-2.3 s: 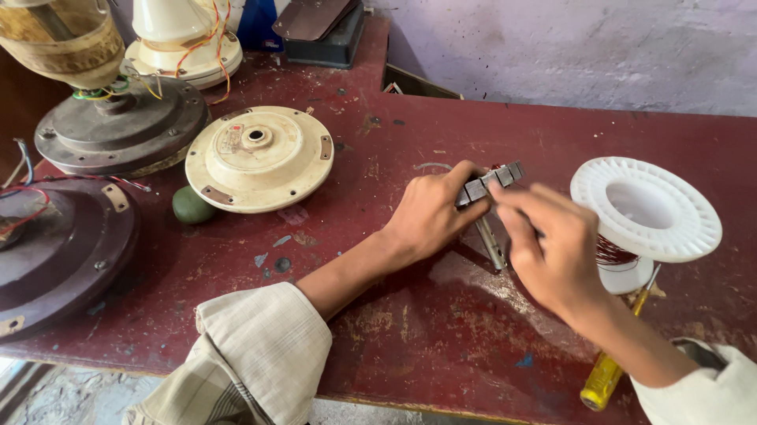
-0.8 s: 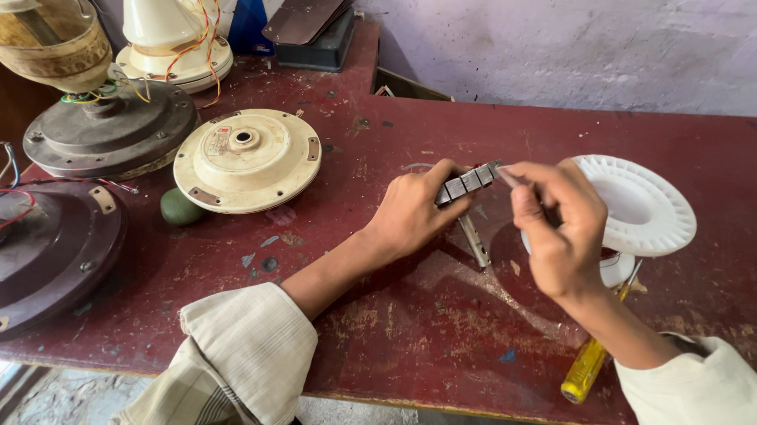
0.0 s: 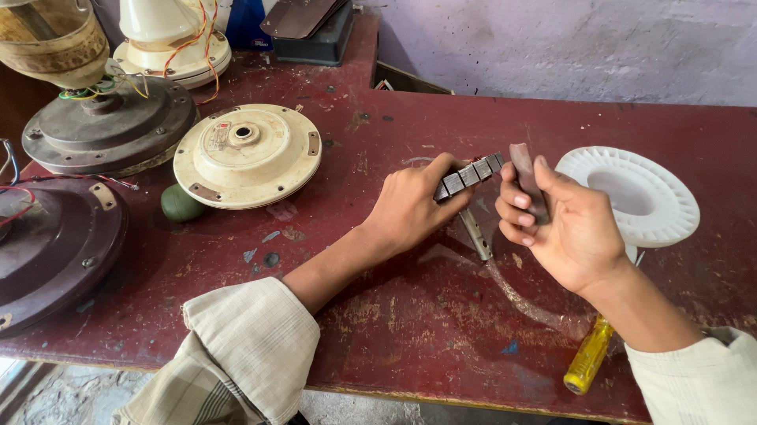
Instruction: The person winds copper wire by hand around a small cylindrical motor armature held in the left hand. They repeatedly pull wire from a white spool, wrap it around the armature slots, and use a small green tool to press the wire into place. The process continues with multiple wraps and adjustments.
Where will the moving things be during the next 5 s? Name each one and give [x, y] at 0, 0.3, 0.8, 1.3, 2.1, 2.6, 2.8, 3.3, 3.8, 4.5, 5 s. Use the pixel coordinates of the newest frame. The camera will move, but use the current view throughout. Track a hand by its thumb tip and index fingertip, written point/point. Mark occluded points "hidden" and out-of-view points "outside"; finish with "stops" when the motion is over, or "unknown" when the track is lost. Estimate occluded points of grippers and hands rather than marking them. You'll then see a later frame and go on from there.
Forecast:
small green and brown sandpaper piece: [526, 179] [521, 171] [518, 181] [512, 192] [506, 190] [502, 189] [499, 193] [522, 190] [504, 200] stops
right hand: [542, 156]/[510, 178] [537, 159]/[511, 187] [541, 154]/[496, 190] [528, 158]/[493, 198] [490, 187]/[486, 188] [485, 191]/[493, 175] [483, 193]/[488, 181] [469, 189]/[473, 173] [473, 183]/[474, 165] [479, 188]/[480, 172] [482, 188]/[486, 174]

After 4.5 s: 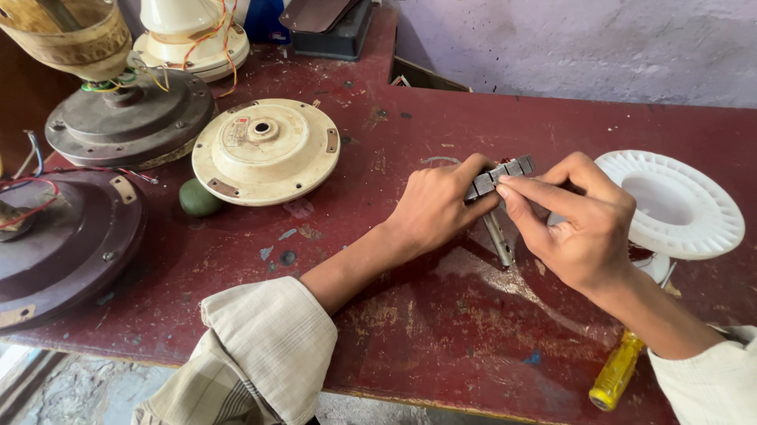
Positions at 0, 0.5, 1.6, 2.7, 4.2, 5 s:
small green and brown sandpaper piece: [535, 203] [538, 199] [521, 197] [537, 179] [496, 172] [500, 174]
right hand: [509, 190]/[510, 173] [511, 190]/[516, 176] [502, 192]/[504, 174] [518, 180]/[530, 156] [519, 204]/[497, 170] [523, 203]/[498, 172]

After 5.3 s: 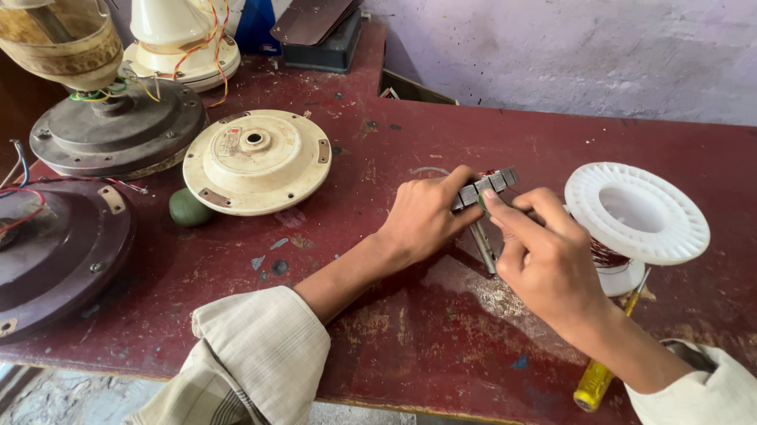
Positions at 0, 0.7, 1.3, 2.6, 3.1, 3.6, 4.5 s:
small green and brown sandpaper piece: [485, 188] [479, 180] [484, 179] [523, 169] [489, 189] [499, 182] [540, 212]
left hand: [481, 208]/[471, 181] [483, 207]/[471, 177] [484, 206]/[471, 183] [477, 206]/[475, 180] [475, 210]/[470, 184] [478, 207]/[469, 186] [458, 219]/[445, 200]
right hand: [510, 217]/[486, 189] [505, 213]/[483, 189] [513, 208]/[488, 182] [542, 187]/[529, 164] [519, 213]/[494, 184] [519, 203]/[497, 180] [526, 217]/[502, 191]

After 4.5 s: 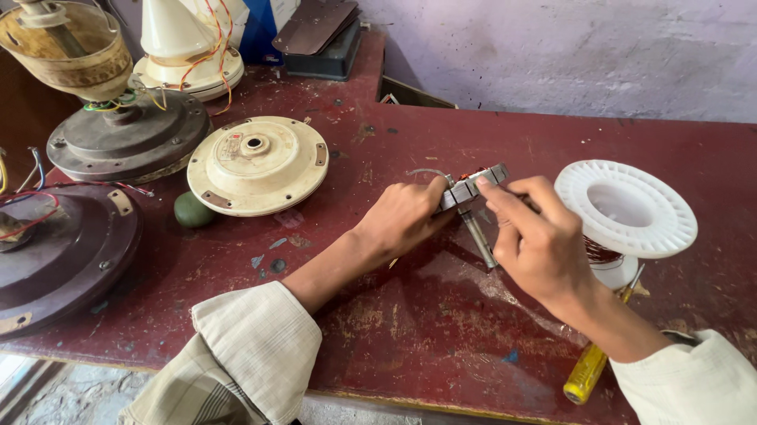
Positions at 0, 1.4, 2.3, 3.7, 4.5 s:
slotted metal motor armature with shaft: [471, 189] [464, 188] [457, 192] [457, 198] [451, 199]
small green and brown sandpaper piece: [520, 202] [510, 202] [488, 175] hidden [491, 170]
right hand: [508, 208]/[484, 183] [500, 219]/[472, 190] [492, 191]/[492, 160] [483, 217]/[480, 178] [494, 205]/[493, 167]

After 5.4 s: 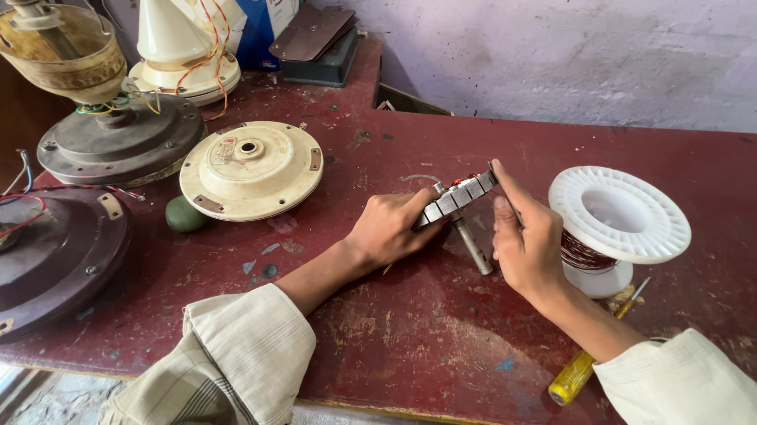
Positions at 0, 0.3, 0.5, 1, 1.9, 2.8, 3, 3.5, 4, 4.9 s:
small green and brown sandpaper piece: [493, 174] [459, 190] [494, 172] [487, 180] [491, 175] [487, 175] [484, 175] [477, 176] [486, 170] [491, 172]
right hand: [500, 203]/[497, 167] [472, 225]/[458, 194] [497, 197]/[493, 163] [489, 207]/[488, 167] [494, 199]/[493, 162] [490, 201]/[489, 161] [474, 217]/[471, 178] [484, 208]/[481, 168] [493, 199]/[492, 160] [453, 232]/[435, 200]

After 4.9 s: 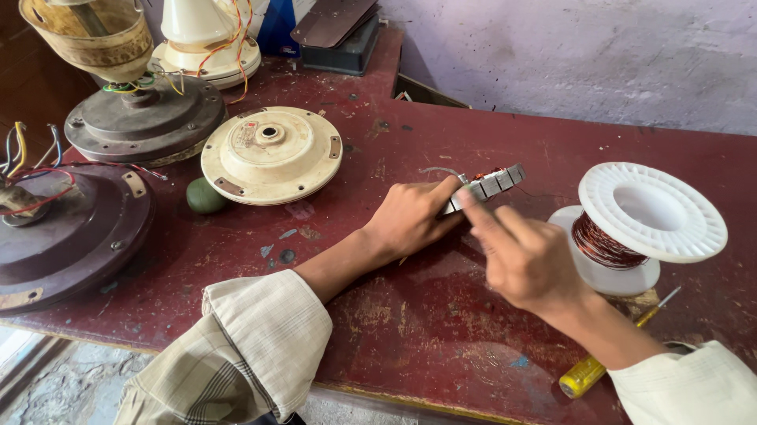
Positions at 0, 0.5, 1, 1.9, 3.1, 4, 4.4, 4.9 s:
slotted metal motor armature with shaft: [486, 187] [483, 189] [480, 190] [484, 188] [478, 192] [479, 193] [491, 201] [479, 191]
small green and brown sandpaper piece: [520, 167] [522, 168] [487, 177] [523, 164] [508, 167] [513, 169] [525, 178] [513, 165]
right hand: [478, 226]/[462, 193] [523, 190]/[525, 159] [494, 216]/[488, 177] [527, 193]/[529, 154] [510, 200]/[515, 157] [519, 196]/[519, 157] [523, 206]/[530, 165] [515, 195]/[519, 153]

